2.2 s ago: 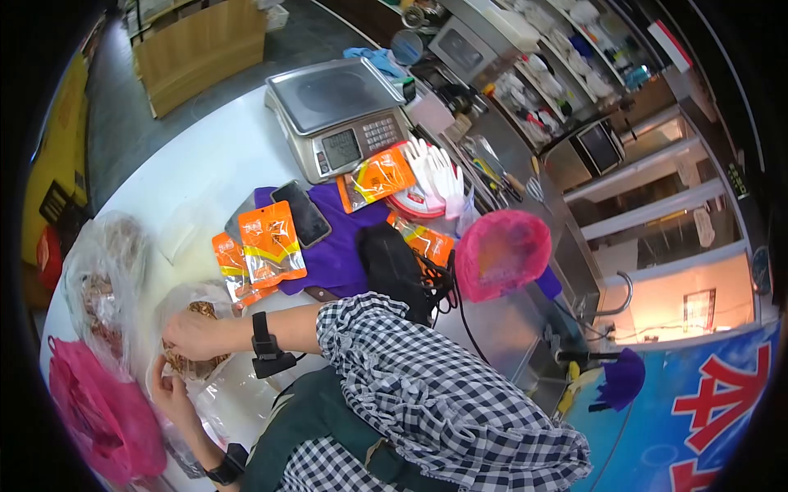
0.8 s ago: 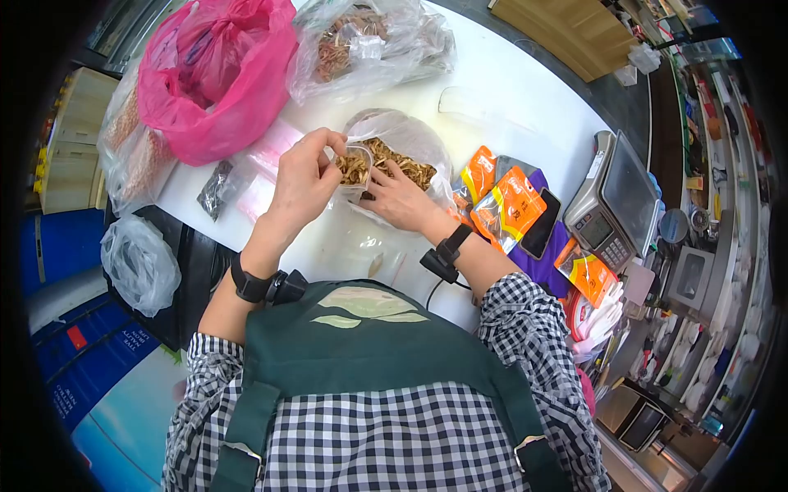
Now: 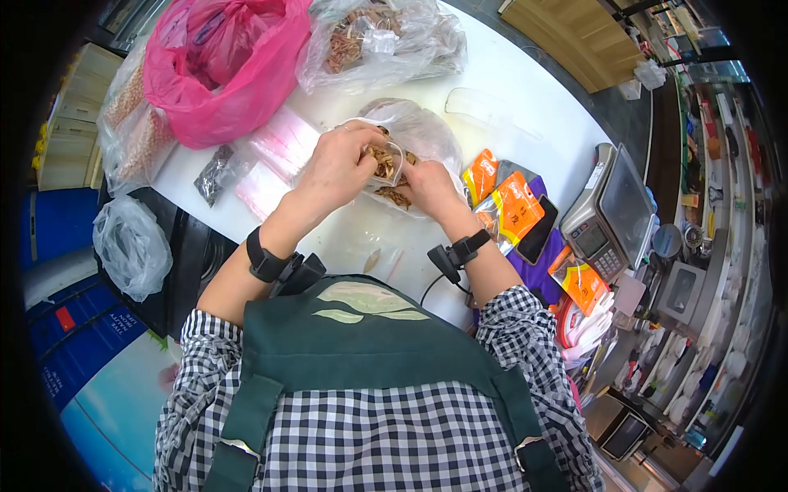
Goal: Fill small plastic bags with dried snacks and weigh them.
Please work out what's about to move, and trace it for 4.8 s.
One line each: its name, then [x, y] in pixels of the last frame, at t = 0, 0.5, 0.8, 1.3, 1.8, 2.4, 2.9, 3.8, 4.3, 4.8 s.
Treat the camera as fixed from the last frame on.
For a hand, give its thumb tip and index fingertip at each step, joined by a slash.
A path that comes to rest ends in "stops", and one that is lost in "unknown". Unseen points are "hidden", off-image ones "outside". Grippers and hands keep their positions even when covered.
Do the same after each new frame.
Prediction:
small clear zip bag: [385, 164] [391, 161] [391, 163] [388, 158] [387, 163] [384, 166] [377, 170] [390, 150] [383, 210] [382, 211]
left hand: [361, 157]/[381, 144] [372, 157]/[387, 142] [377, 156]/[390, 143] [381, 156]/[394, 134] [375, 160]/[389, 136] [368, 165]/[384, 144] [366, 169]/[381, 148] [372, 180]/[365, 140] [401, 190]/[406, 171] [396, 187]/[405, 183]
right hand: [406, 185]/[396, 162] [422, 167]/[418, 150] [415, 155]/[418, 138] [400, 156]/[402, 143] [408, 160]/[402, 147] [406, 147]/[408, 135] [386, 164]/[383, 156] [427, 146]/[427, 142] [417, 166]/[417, 167] [416, 173]/[420, 171]

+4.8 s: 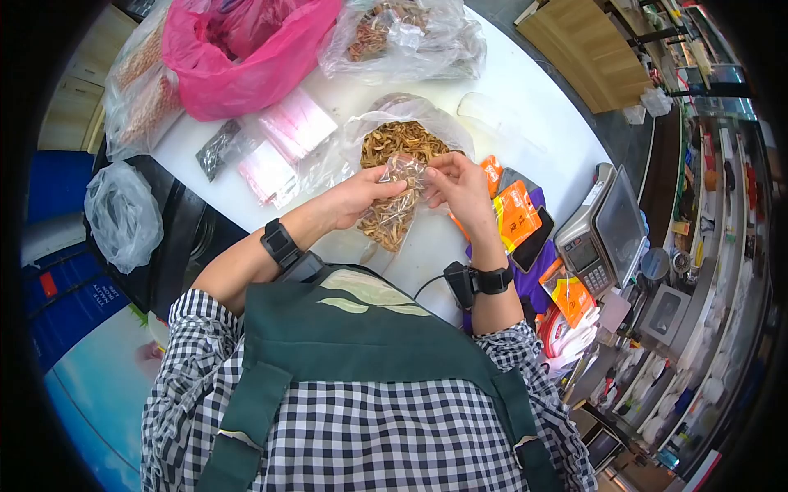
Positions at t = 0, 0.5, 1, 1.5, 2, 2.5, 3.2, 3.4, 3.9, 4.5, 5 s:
small clear zip bag: [394, 204] [402, 183] [431, 170] [611, 187] [621, 235] [627, 243] [620, 237] [615, 219] [432, 187] [370, 205] [363, 207]
left hand: [406, 182]/[414, 179] [405, 199]/[411, 161] [417, 197]/[424, 146] [375, 172]/[381, 175] [341, 185]/[347, 187] [347, 189]/[352, 188] [344, 192]/[349, 189] [350, 194]/[355, 192] [411, 206]/[428, 131] [380, 160]/[388, 162] [367, 150]/[370, 156]
right hand: [427, 171]/[430, 170] [438, 191]/[444, 184] [463, 162]/[471, 160] [623, 195]/[619, 199] [607, 229]/[608, 231] [578, 196]/[569, 198] [608, 241]/[600, 237] [626, 222]/[621, 221] [455, 171]/[457, 178] [397, 173]/[402, 174] [392, 170]/[398, 167]

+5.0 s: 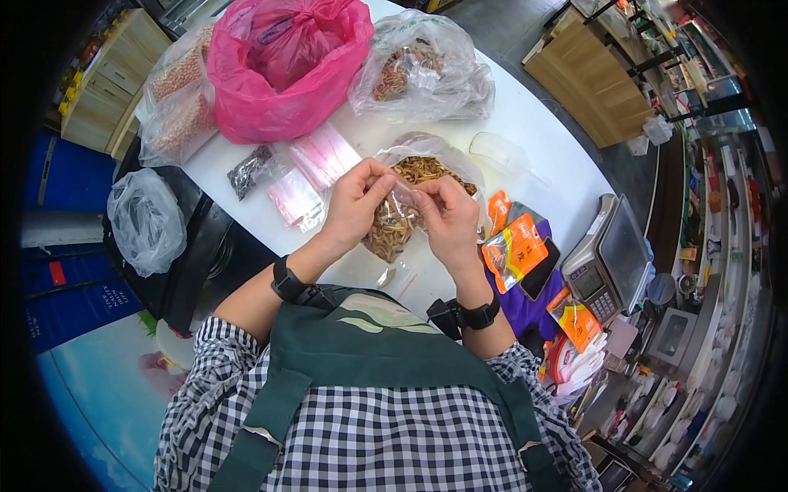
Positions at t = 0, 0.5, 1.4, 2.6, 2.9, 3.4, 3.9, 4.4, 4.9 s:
small clear zip bag: [392, 221] [387, 218] [391, 216] [392, 221] [392, 216] [390, 215] [387, 212] [386, 211] [391, 183]
left hand: [393, 178]/[395, 184] [392, 185]/[390, 189] [391, 184]/[392, 186] [396, 201]/[393, 200] [392, 204]/[388, 201] [385, 191]/[384, 191] [381, 166]/[386, 172] [382, 175]/[383, 176] [365, 146]/[372, 150]
right hand: [414, 196]/[419, 193] [400, 195]/[407, 193] [400, 197]/[407, 198] [407, 203]/[414, 204] [407, 206]/[413, 206] [419, 205]/[426, 205] [419, 184]/[424, 186] [409, 190]/[414, 190] [391, 196]/[403, 168]

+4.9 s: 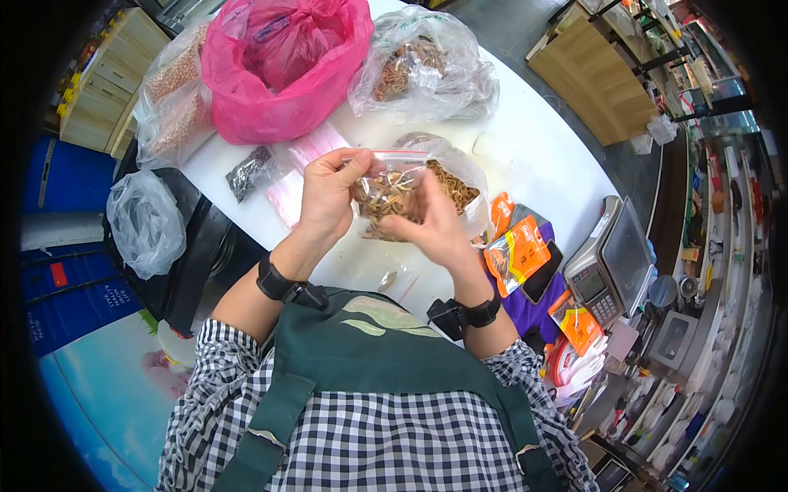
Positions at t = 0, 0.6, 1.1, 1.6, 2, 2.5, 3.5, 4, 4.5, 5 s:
small clear zip bag: [390, 194] [435, 66] hidden hidden hidden hidden hidden hidden hidden hidden
small clear zip bag: [389, 276] [389, 276] [389, 276] [389, 276] [382, 271] [377, 260] [391, 252] stops
left hand: [364, 152]/[371, 156] [317, 157]/[337, 169] [367, 190]/[369, 168] [377, 191]/[386, 157] [362, 254]/[369, 241] [363, 261]/[367, 254] [388, 244]/[382, 235] [388, 254]/[389, 254] [388, 238]/[389, 248] [387, 239]/[388, 248]
right hand: [391, 205]/[404, 175] [442, 57]/[438, 54] [422, 189]/[418, 187] [446, 229]/[448, 227] [404, 269]/[404, 264] [393, 275]/[394, 257] [398, 240]/[401, 247] [383, 240]/[397, 252] [393, 241]/[394, 245] [393, 243]/[392, 250]

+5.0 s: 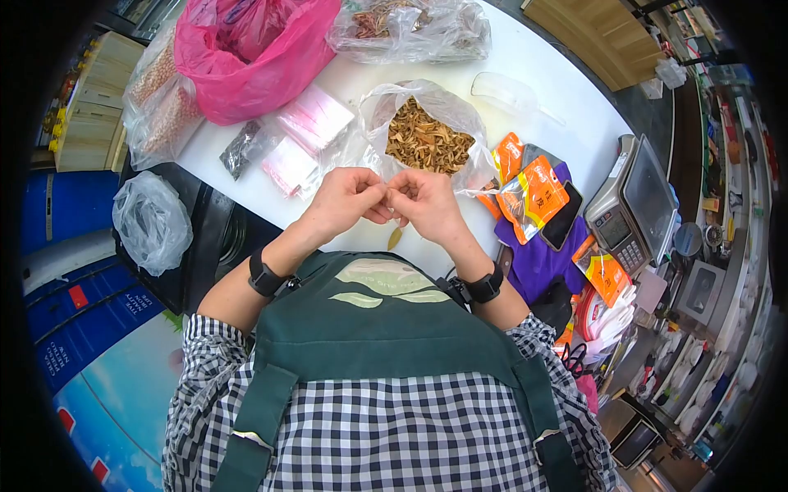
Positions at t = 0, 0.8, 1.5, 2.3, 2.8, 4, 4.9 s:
small clear zip bag: [393, 205] [393, 186] [385, 175] [399, 187] [399, 182] [439, 166] [417, 146]
left hand: [382, 187]/[386, 197] [387, 168]/[385, 173] [375, 177]/[376, 161] [384, 182]/[414, 167] [382, 184]/[408, 174] [416, 149]/[442, 134] [391, 134]/[406, 123]
right hand: [389, 190]/[389, 198] [391, 179]/[394, 186] [401, 185]/[408, 189] [418, 200]/[407, 190] [412, 215]/[401, 204] [411, 168]/[415, 143] [448, 152]/[446, 131]

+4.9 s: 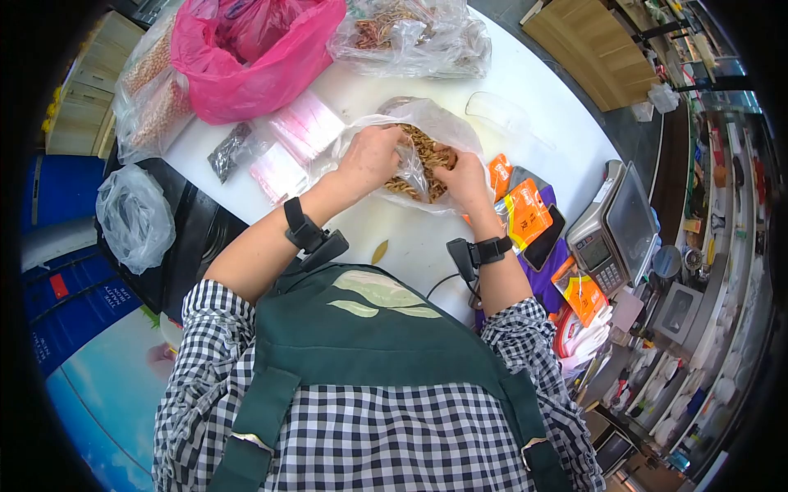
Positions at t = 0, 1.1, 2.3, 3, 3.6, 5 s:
small clear zip bag: [410, 166] [412, 159] [415, 150] [404, 157] [413, 156] [417, 158]
left hand: [385, 152]/[400, 141] [408, 160]/[414, 134] [399, 158]/[418, 128] [379, 166]/[408, 137] [394, 161]/[416, 137] [412, 164]/[424, 142]
right hand: [439, 172]/[439, 151] [426, 159]/[428, 133] [435, 144]/[435, 133] [426, 191]/[431, 146] [429, 183]/[423, 153] [433, 157]/[427, 142]

